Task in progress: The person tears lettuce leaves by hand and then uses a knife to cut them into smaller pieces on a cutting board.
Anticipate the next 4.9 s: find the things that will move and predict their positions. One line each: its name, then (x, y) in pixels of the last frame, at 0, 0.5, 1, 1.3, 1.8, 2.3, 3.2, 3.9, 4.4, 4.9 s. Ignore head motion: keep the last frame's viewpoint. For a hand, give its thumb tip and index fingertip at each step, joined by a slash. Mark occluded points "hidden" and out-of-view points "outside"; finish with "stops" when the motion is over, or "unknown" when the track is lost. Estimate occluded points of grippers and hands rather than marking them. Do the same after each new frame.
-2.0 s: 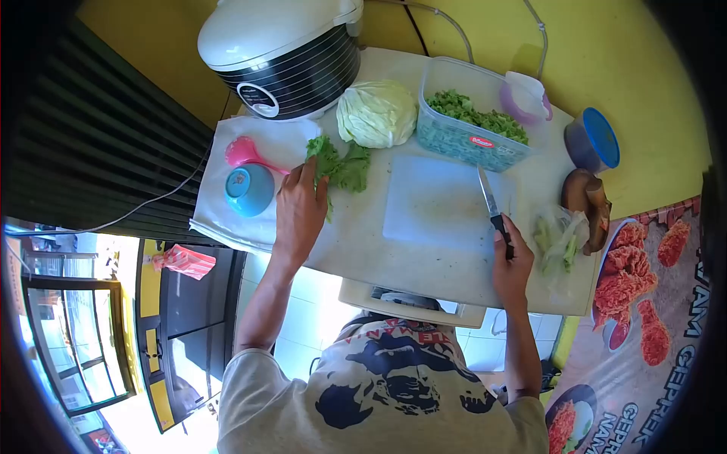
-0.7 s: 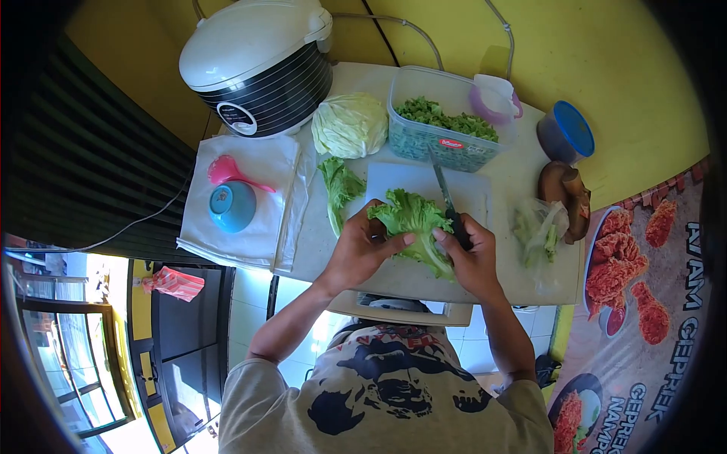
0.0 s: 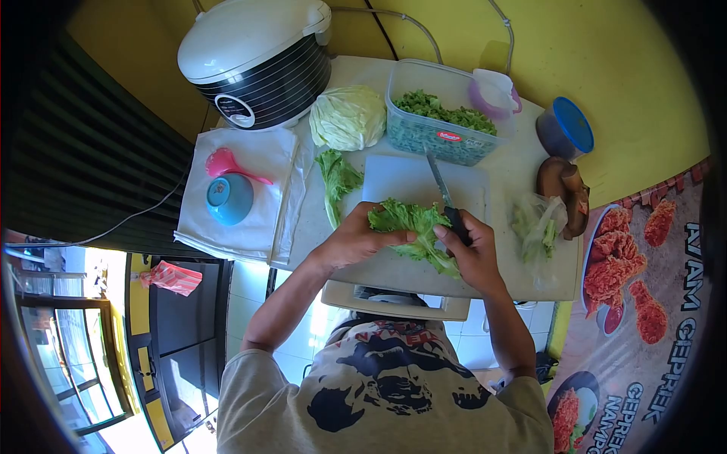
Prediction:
black-handled knife: (446, 199) (442, 205) (455, 210) (444, 207) (445, 193) (462, 188) (431, 180) (439, 219) (440, 237) (424, 208)
green lettuce leaf: (416, 230) (411, 237) (402, 231) (393, 235) (395, 248) (397, 226) (401, 216) (395, 205) stops
left hand: (414, 238)/(412, 216) (417, 219)/(416, 219) (401, 210)/(399, 204) (411, 243)/(412, 202) (405, 240)/(404, 234) (403, 222)/(396, 213) (396, 217)/(403, 192) (409, 245)/(413, 214) (412, 245)/(413, 213) (408, 240)/(414, 212)
right hand: (435, 229)/(436, 227) (434, 235)/(435, 234) (444, 239)/(442, 238) (441, 237)/(441, 236) (414, 235)/(420, 234) (437, 214)/(439, 210) (425, 201)/(432, 199) (448, 250)/(449, 219) (453, 278)/(450, 244) (441, 250)/(435, 214)

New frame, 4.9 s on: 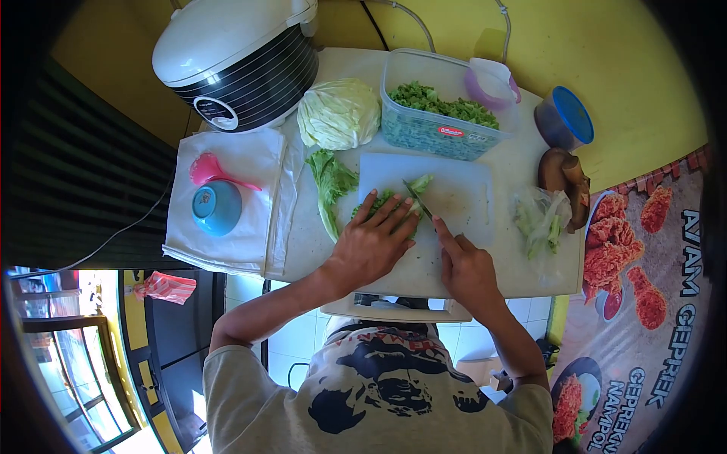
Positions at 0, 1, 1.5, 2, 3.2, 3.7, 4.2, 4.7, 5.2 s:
black-handled knife: (425, 209) (438, 223) (419, 186) (552, 213) (425, 229) (427, 233) (425, 231) (450, 230) (420, 238)
green lettuce leaf: (392, 203) (389, 209) (393, 210) (395, 213) (398, 219) (396, 216) (396, 218) (399, 220) (393, 214)
pale lettuce stem piece: (421, 184) (421, 184) (421, 188) (536, 203) hidden hidden hidden hidden hidden
left hand: (409, 243)/(415, 214) (408, 246)/(416, 215) (406, 250)/(417, 215) (406, 251)/(417, 216) (406, 253)/(408, 213) (405, 252)/(410, 213) (404, 253)/(409, 213) (400, 257)/(400, 215) (403, 263)/(401, 220)
right hand: (444, 252)/(437, 215) (465, 268)/(454, 236) (438, 206)/(428, 184) (536, 214)/(537, 210) (436, 278)/(435, 238) (443, 286)/(437, 242) (442, 283)/(435, 241) (458, 281)/(461, 242) (436, 290)/(432, 254)

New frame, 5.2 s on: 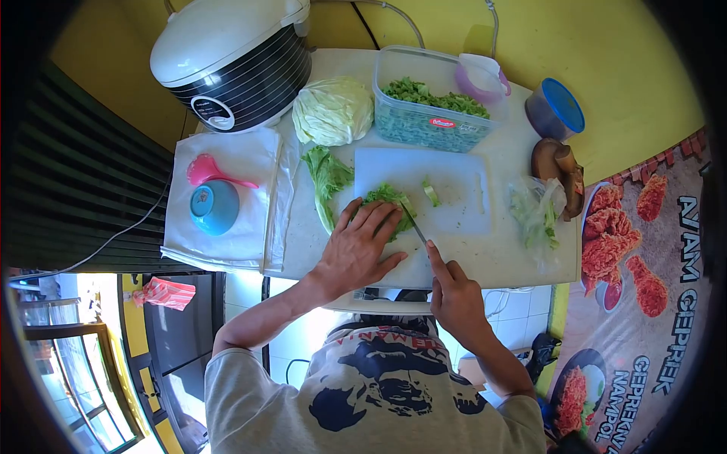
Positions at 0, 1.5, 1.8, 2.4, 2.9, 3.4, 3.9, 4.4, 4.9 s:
black-handled knife: (417, 229) (439, 218) (438, 188) (428, 166) (422, 214) (413, 213) (415, 207) (414, 208) (428, 231)
green lettuce leaf: (390, 207) (390, 222) (415, 217) (404, 193) stops
left hand: (401, 254)/(397, 212) (387, 210)/(390, 199) (411, 219)/(408, 204) (387, 190)/(386, 166) (393, 232)/(393, 201) (392, 232)/(391, 195) (376, 226)/(388, 204) (385, 229)/(395, 201) (387, 227)/(395, 201)
right hand: (436, 281)/(430, 244) (442, 250)/(450, 220) (420, 226)/(425, 207) (423, 188)/(433, 164) (435, 253)/(429, 217) (430, 254)/(424, 219) (438, 250)/(427, 212) (433, 252)/(424, 214) (452, 282)/(441, 241)

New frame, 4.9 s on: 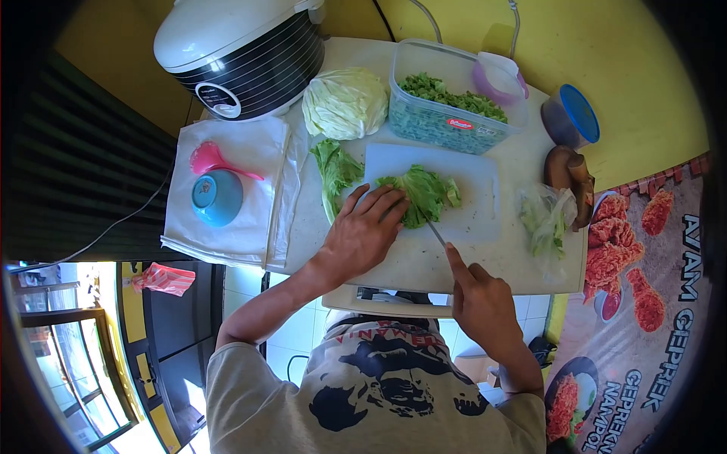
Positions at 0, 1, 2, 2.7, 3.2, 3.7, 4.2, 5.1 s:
black-handled knife: (437, 235) (455, 192) (443, 167) (432, 203) (419, 221) (414, 209) (419, 218) (412, 221)
green lettuce leaf: (416, 194) (419, 208) (404, 195) (398, 193) (399, 186) (397, 186) (395, 191) (392, 191)
left hand: (395, 228)/(405, 202) (412, 208)/(418, 179) (407, 187)/(399, 174) (389, 196)/(388, 162) (393, 229)/(400, 198) (393, 230)/(401, 201) (393, 230)/(401, 199) (392, 244)/(394, 206)
right hand: (458, 288)/(451, 246) (463, 227)/(469, 201) (420, 198)/(427, 192) (437, 240)/(444, 212) (432, 275)/(432, 228) (429, 269)/(428, 218) (436, 275)/(432, 228) (430, 273)/(426, 231)

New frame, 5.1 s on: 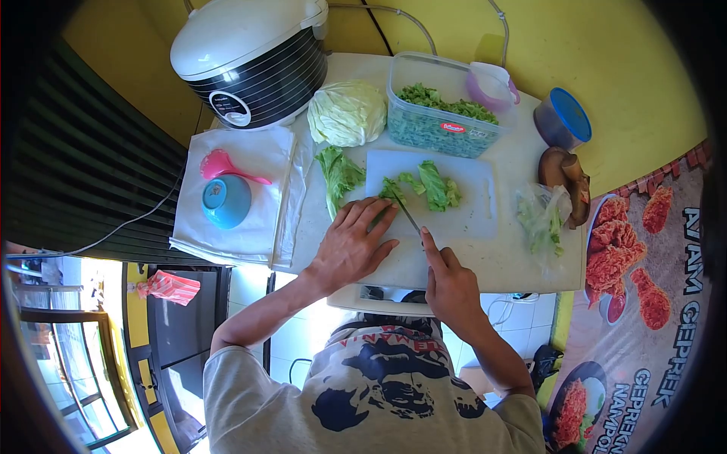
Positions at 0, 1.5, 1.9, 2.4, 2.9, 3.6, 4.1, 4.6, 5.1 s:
black-handled knife: (411, 220) (424, 208) (412, 229) (411, 239) (416, 237) (405, 238) (389, 212) (406, 218) (397, 240)
green lettuce leaf: (392, 192) (386, 197) (385, 207) (384, 207) (388, 199) (385, 200) (381, 198) (382, 214) (379, 215)
left hand: (393, 243)/(394, 206) (391, 246)/(393, 203) (381, 242)/(382, 206) (384, 186)/(385, 179) (376, 228)/(386, 208) (376, 231)/(382, 212) (377, 232)/(382, 213) (375, 230)/(381, 213) (371, 235)/(376, 226)
right hand: (431, 271)/(425, 229) (438, 257)/(436, 215) (431, 278)/(426, 238) (435, 283)/(423, 247) (430, 286)/(429, 245) (427, 288)/(417, 249) (411, 267)/(400, 220) (424, 266)/(420, 224) (414, 289)/(410, 248)

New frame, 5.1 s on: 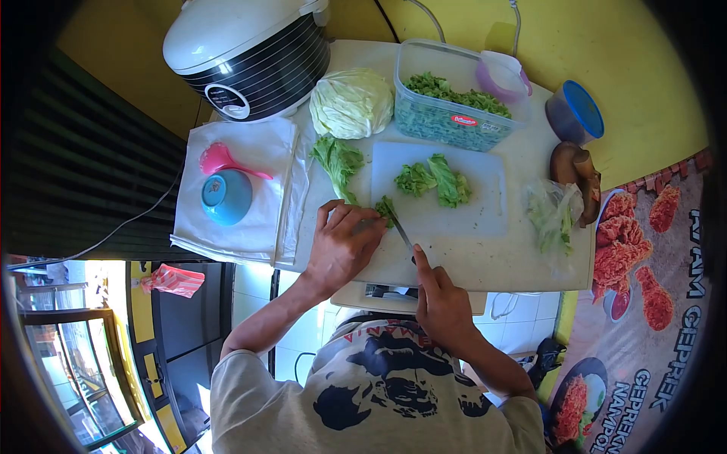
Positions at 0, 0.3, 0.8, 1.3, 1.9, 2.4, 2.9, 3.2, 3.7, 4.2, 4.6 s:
black-handled knife: (404, 237) (403, 241) (405, 239) (430, 218) (445, 198) (425, 176) (424, 189) (424, 221) (421, 225) (430, 220) (418, 233)
green lettuce leaf: (385, 211) (385, 211) (386, 216) (378, 209) (409, 222) (405, 202) (387, 203) stops
left hand: (378, 232)/(382, 223) (376, 234)/(383, 225) (377, 235)/(383, 226) (371, 213)/(375, 194) (407, 215)/(407, 206) (400, 193)/(405, 183) (386, 206)/(383, 193) (385, 208)/(382, 201) (386, 208)/(382, 202) (386, 206)/(381, 200) (380, 210)/(378, 204)
right hand: (421, 288)/(418, 247) (421, 289)/(415, 250) (426, 293)/(416, 247) (449, 268)/(443, 227) (436, 236)/(450, 202) (412, 222)/(421, 183) (434, 229)/(434, 188) (444, 270)/(438, 229) (444, 278)/(435, 237) (450, 271)/(442, 231) (441, 280)/(433, 241)

